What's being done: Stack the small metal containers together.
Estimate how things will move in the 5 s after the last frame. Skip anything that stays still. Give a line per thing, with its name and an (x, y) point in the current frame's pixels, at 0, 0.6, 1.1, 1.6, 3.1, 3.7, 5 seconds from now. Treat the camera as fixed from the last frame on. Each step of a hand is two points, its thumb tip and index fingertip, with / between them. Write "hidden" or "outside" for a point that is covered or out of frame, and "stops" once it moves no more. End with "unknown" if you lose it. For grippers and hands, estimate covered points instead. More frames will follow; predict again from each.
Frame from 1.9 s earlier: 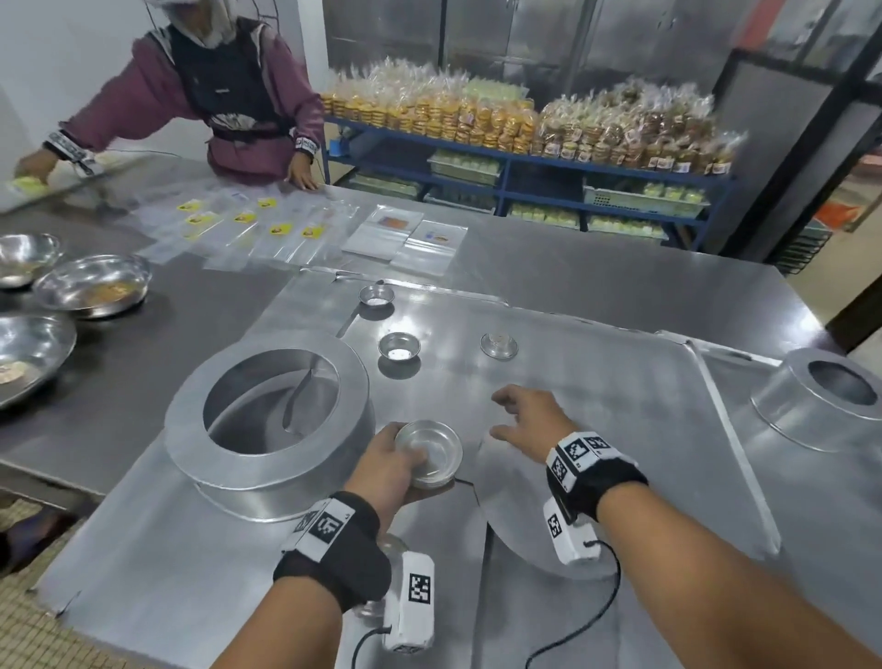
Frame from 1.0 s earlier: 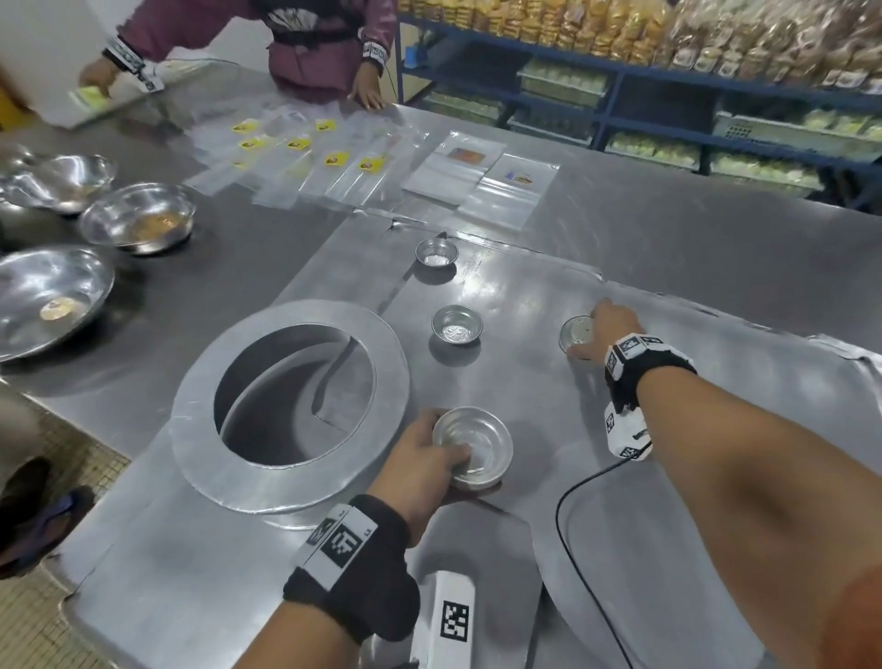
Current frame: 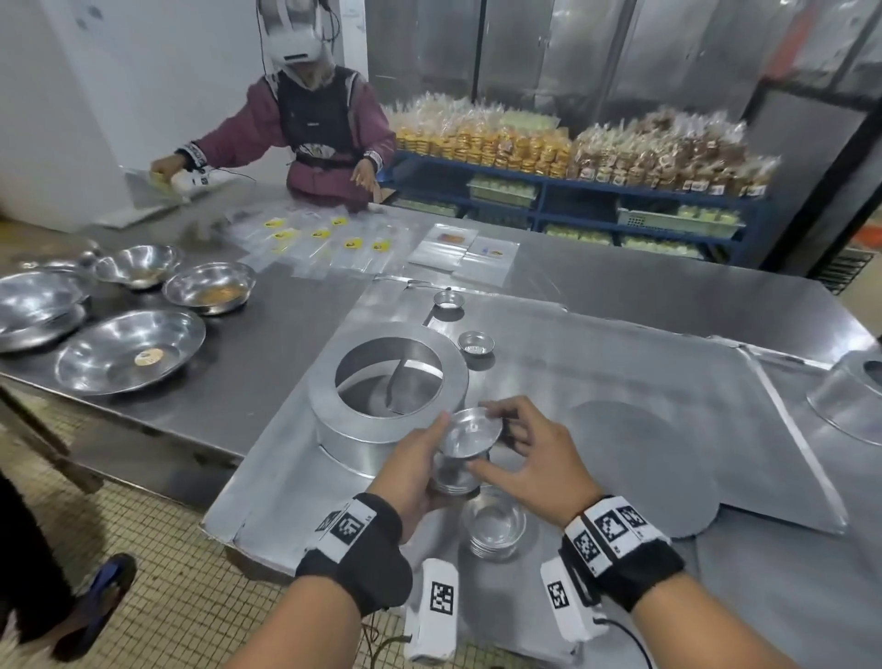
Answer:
stack of small metal cups: (453, 472) (433, 403) (417, 391) (419, 397) (373, 399) (377, 356) (380, 395)
small metal cup: (475, 345) (475, 345) (475, 343) (474, 357) (416, 372) hidden hidden
small metal cup: (448, 301) (448, 301) (448, 301) (448, 301) (448, 301) (447, 301) (397, 359)
left hand: (452, 418)/(472, 432) (426, 405)/(429, 390) (409, 395)/(412, 381) (413, 391)/(413, 376) (369, 410)/(368, 383) (374, 357)/(373, 345) (367, 342)/(388, 353)
right hand: (467, 468)/(487, 420) (484, 412)/(479, 376) (464, 352)/(482, 334) (469, 365)/(484, 351) (424, 397)/(417, 366) (432, 303)/(449, 291) (390, 387)/(380, 337)

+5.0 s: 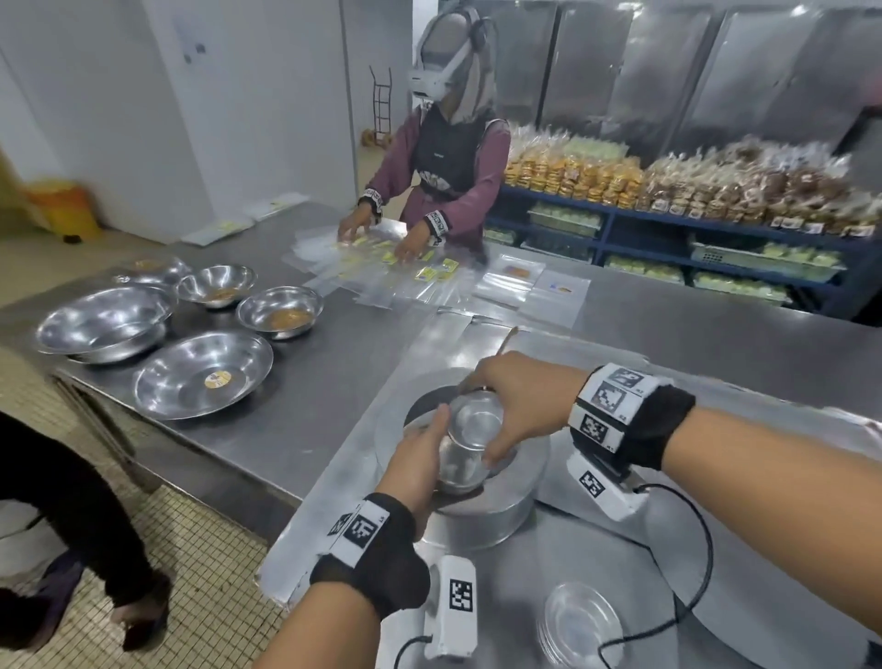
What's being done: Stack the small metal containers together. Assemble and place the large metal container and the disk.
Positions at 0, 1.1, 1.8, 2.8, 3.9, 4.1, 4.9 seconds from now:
stack of small metal cups: (460, 466) (485, 599) (585, 552) (721, 404) (705, 355) stops
stack of small metal cups: (580, 628) (577, 627) (650, 579) (787, 419) (739, 363) stops
left hand: (451, 406)/(470, 417) (470, 610)/(484, 573) (568, 554)/(585, 531) (714, 408)/(714, 392) (702, 354)/(694, 354) (738, 352)/(730, 353) outside
right hand: (480, 467)/(464, 399) (590, 629)/(609, 615) (662, 599)/(670, 584) (797, 422)/(803, 419) (752, 367)/(760, 372) (800, 370)/(810, 376) outside

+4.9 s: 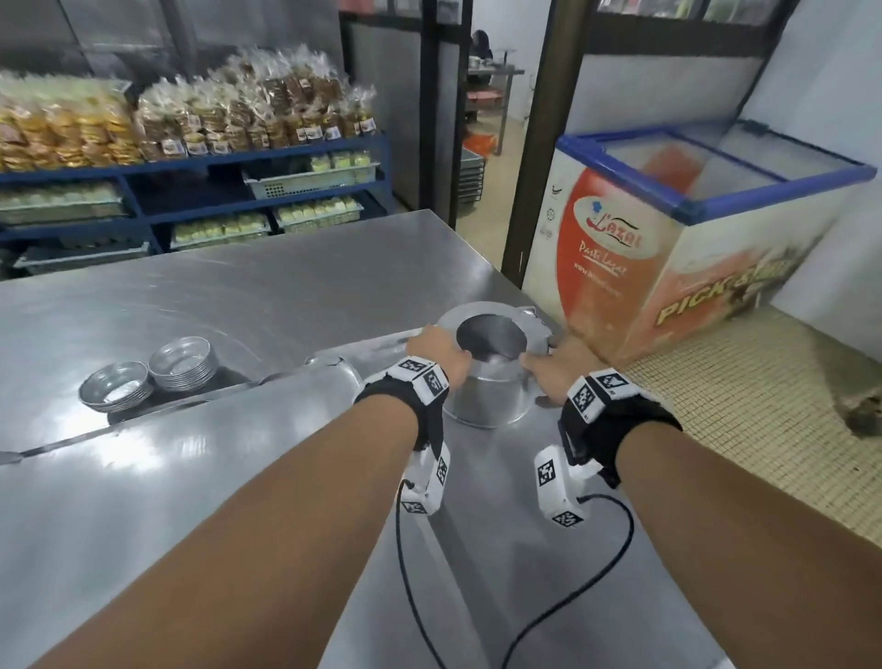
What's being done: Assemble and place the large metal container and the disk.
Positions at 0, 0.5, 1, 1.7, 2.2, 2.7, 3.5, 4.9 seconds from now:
medium round metal pan: (489, 359) (510, 346) (525, 456) outside outside outside outside outside
left hand: (466, 355)/(453, 368) (482, 288)/(441, 326) outside/(511, 612) outside outside outside outside outside
right hand: (525, 364)/(530, 366) (604, 283)/(586, 332) (823, 572)/(731, 522) outside outside outside outside outside

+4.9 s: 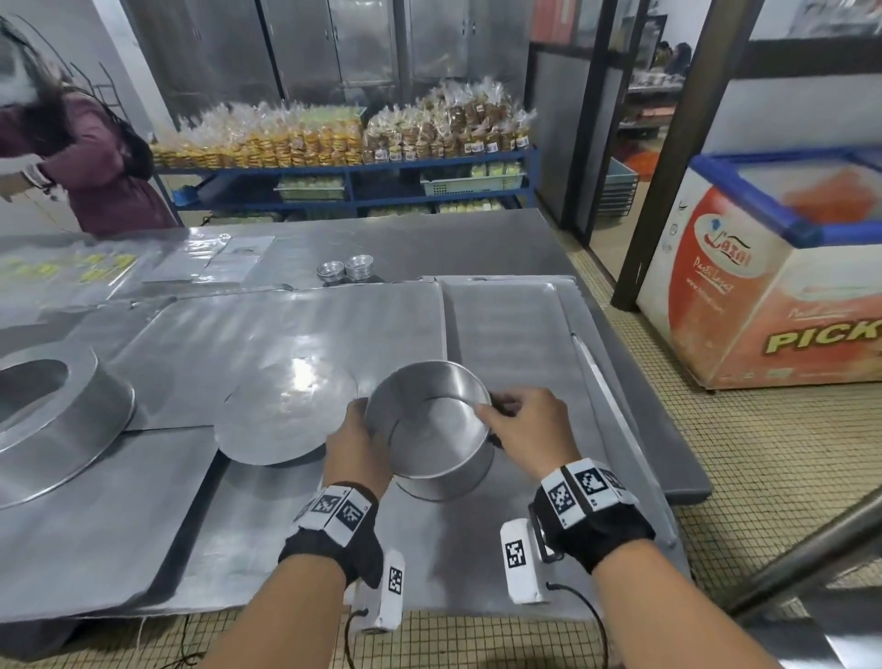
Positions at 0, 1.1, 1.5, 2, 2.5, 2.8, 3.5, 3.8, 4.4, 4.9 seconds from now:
medium round metal pan: (430, 428) (411, 230) (412, 243) (405, 253) stops
small metal disk: (437, 436) (408, 228) (410, 246) (404, 260) hidden hidden hidden hidden hidden hidden
large round metal pan: (55, 417) (55, 417) (55, 417) (55, 417) (55, 417) (55, 417) (55, 417) (55, 417) (66, 422) (58, 352)
left hand: (380, 427)/(383, 405) (382, 242)/(380, 215) (384, 248)/(390, 235) (390, 249)/(387, 255) (373, 234)/(368, 236) (347, 237)/(338, 239) (89, 376)/(88, 359) outside outside outside
right hand: (475, 407)/(478, 406) (433, 238)/(427, 220) (428, 250)/(431, 238) (421, 253)/(427, 255) (404, 235)/(413, 237) (388, 238)/(402, 230) (156, 375)/(182, 355) (60, 400)/(87, 395) (32, 403)/(73, 395) (44, 352)/(98, 329)

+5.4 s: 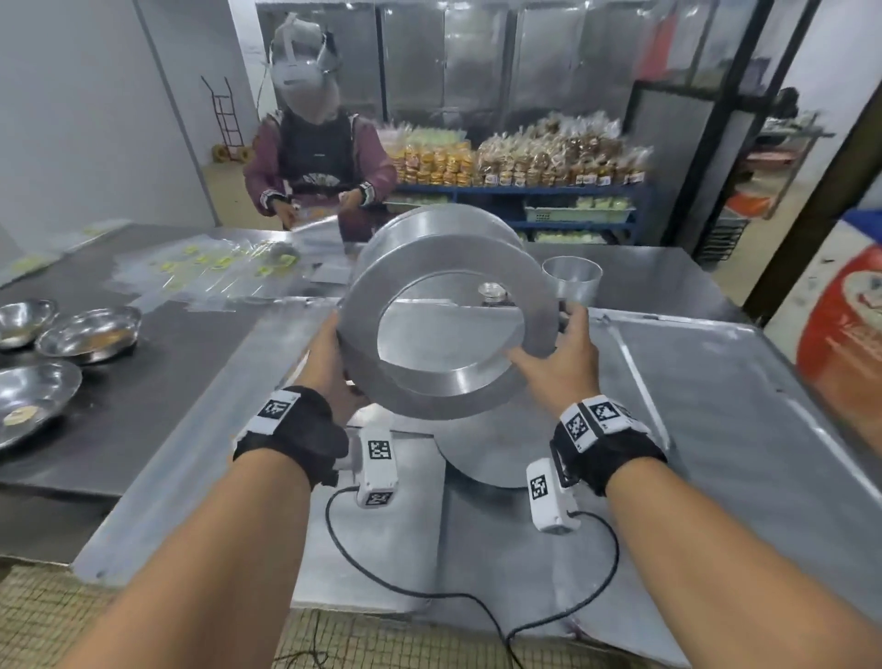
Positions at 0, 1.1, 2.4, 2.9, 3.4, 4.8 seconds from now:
large round metal pan: (449, 314) (725, 539) (716, 548) stops
large metal disk: (503, 439) (503, 439) (503, 439) (502, 432) (498, 441) (739, 471)
left hand: (352, 311)/(379, 326) (656, 484)/(634, 444) (560, 426)/(550, 419) (483, 427)/(453, 400) (475, 439)/(448, 407) (695, 443)/(656, 414)
right hand: (511, 349)/(548, 303) (868, 587)/(851, 555) (710, 431)/(720, 416) (542, 427)/(560, 423) (518, 464)/(572, 463) (828, 520)/outside

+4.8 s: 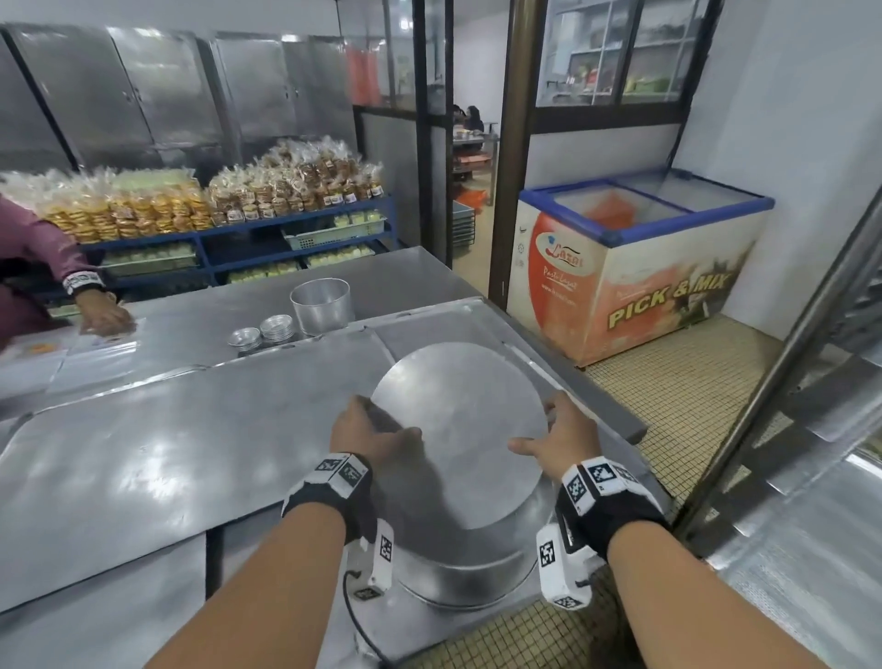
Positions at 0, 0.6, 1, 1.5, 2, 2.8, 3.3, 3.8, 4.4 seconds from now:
large round metal pan: (462, 538) (462, 538) (468, 502) (472, 473) (461, 352) (417, 244) (399, 258) (399, 275) (396, 278)
large metal disk: (458, 433) (467, 483) (468, 506) (473, 477) (461, 361) (417, 243) (400, 262) (400, 276) (398, 275)
left hand: (414, 428)/(379, 415) (393, 444)/(387, 448) (378, 470)/(368, 482) (375, 458)/(373, 468) (376, 373)/(387, 371) (381, 274)/(371, 276) (368, 287)/(363, 285) (371, 275)/(363, 287) (381, 305)/(371, 311)
right hand: (511, 444)/(538, 416) (532, 446)/(528, 438) (541, 456)/(542, 452) (544, 434)/(550, 430) (539, 343)/(535, 336) (454, 279)/(452, 264) (431, 281)/(431, 274) (425, 271)/(433, 280) (416, 294)/(422, 299)

